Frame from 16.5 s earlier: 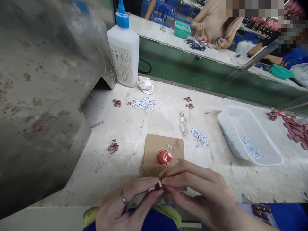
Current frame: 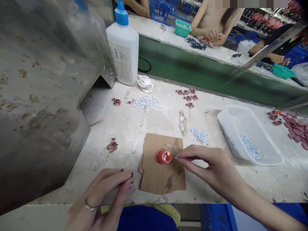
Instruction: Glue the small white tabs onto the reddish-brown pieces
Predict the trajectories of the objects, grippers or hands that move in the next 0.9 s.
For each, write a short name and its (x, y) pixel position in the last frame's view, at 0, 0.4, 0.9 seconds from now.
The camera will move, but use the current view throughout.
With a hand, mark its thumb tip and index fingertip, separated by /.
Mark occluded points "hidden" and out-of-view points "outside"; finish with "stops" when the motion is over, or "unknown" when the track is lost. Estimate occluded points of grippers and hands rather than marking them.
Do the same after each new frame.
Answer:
reddish-brown piece: (129, 179) (138, 180) (146, 180)
left hand: (126, 182)/(125, 176) (133, 183)/(138, 175) (143, 183)/(150, 176)
right hand: (181, 159)/(177, 160) (178, 158)/(171, 160) (180, 162)/(176, 165)

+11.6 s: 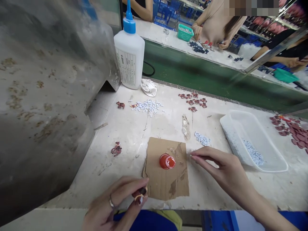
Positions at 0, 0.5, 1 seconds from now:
small white tab: (191, 156) (174, 161) (176, 170)
right hand: (194, 157)/(192, 158) (183, 163)/(174, 164) (183, 171)/(178, 174)

